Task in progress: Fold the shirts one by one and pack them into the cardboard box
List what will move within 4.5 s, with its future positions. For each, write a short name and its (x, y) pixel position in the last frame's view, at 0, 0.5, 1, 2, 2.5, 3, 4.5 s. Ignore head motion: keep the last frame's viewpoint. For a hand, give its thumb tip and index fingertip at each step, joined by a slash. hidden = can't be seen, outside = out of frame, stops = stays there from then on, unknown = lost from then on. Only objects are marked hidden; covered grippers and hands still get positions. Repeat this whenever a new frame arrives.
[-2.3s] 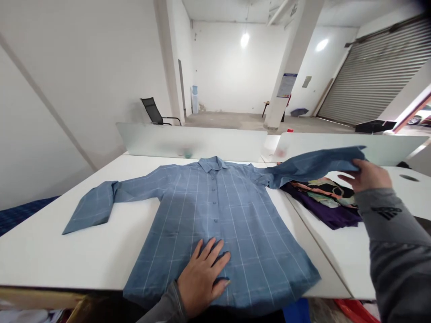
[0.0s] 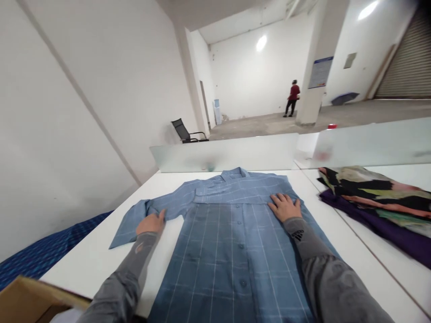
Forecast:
blue checked shirt: (232, 238) (235, 239) (238, 241) (238, 238) (238, 238) (241, 240) (242, 243)
right hand: (271, 202)/(272, 197) (272, 203)/(272, 197) (273, 202)/(273, 196) (246, 191)/(237, 189) (279, 174)/(277, 177) (311, 198)/(309, 200) (285, 200)/(288, 190)

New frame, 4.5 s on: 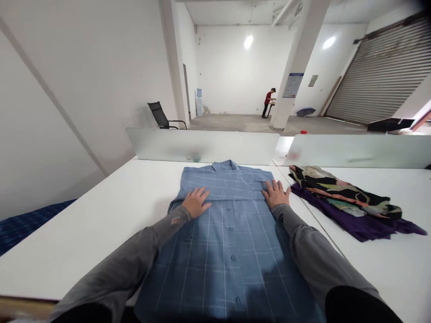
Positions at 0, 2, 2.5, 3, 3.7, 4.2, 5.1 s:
blue checked shirt: (228, 229) (242, 270) (240, 279) (236, 282) (243, 296) (246, 225) (238, 213)
left hand: (208, 205)/(208, 193) outside/(138, 304) outside outside outside (170, 199)/(175, 197) (177, 235)/(189, 226)
right hand: (265, 190)/(267, 182) (347, 279)/(343, 271) outside outside outside (331, 204)/(323, 205) (299, 247)/(282, 236)

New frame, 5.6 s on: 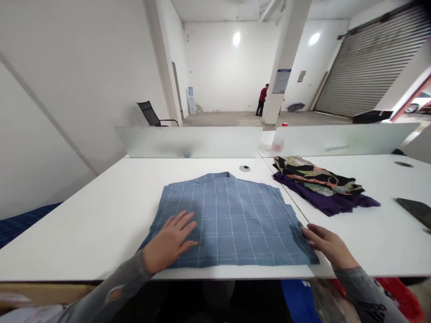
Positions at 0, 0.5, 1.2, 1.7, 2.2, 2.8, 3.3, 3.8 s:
blue checked shirt: (226, 223) (219, 218) (185, 222) (202, 234) (170, 238) outside outside outside
left hand: (196, 239)/(201, 224) (233, 224)/(231, 209) (212, 291)/(205, 258) (127, 296)/(134, 288) (116, 294)/(129, 270) unknown
right hand: (301, 226)/(304, 225) (259, 199)/(260, 192) (187, 204)/(187, 198) (246, 217)/(249, 220) (196, 210)/(200, 204) outside/(7, 302) (34, 319)/(35, 320) outside

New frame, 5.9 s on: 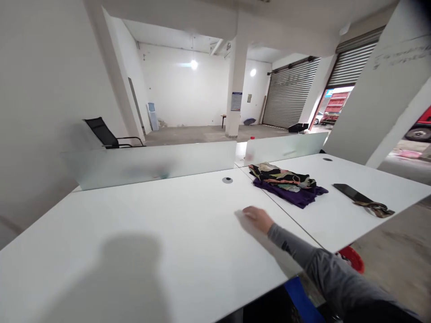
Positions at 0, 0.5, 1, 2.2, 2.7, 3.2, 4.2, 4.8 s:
black floral shirt: (283, 177) (292, 173) (258, 210) (295, 255) (205, 239) (199, 239) (218, 246) (213, 223)
right hand: (248, 215)/(242, 214) (286, 171)/(283, 176) (231, 247)/(231, 247) unknown

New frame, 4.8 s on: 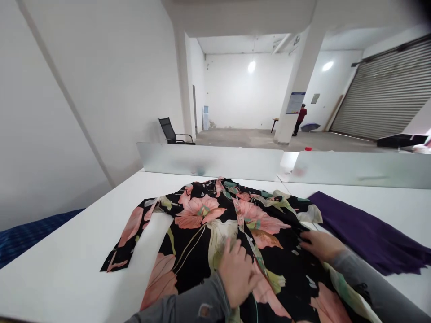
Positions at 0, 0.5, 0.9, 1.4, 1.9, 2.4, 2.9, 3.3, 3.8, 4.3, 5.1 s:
black floral shirt: (232, 238) (233, 227) (233, 230) (230, 230) (240, 236) (236, 246) (234, 242) (231, 244) (229, 237) (231, 239) (232, 242)
left hand: (262, 282)/(254, 259) (261, 277)/(266, 264) (265, 277)/(267, 265) (264, 277)/(269, 264) (269, 293)/(266, 261) (216, 228)/(215, 213) (207, 234)/(209, 222) (201, 240)/(202, 226) (200, 237)/(202, 224) (159, 255)/(150, 263) (137, 299)/(123, 314)

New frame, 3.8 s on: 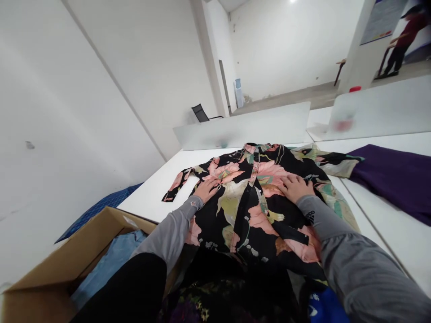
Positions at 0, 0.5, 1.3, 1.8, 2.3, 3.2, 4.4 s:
left hand: (218, 188)/(220, 181) (188, 194)/(184, 198) (178, 212)/(172, 218) (195, 238)/(195, 221) (210, 202)/(215, 201) (216, 163)/(217, 159) (233, 172)/(230, 167)

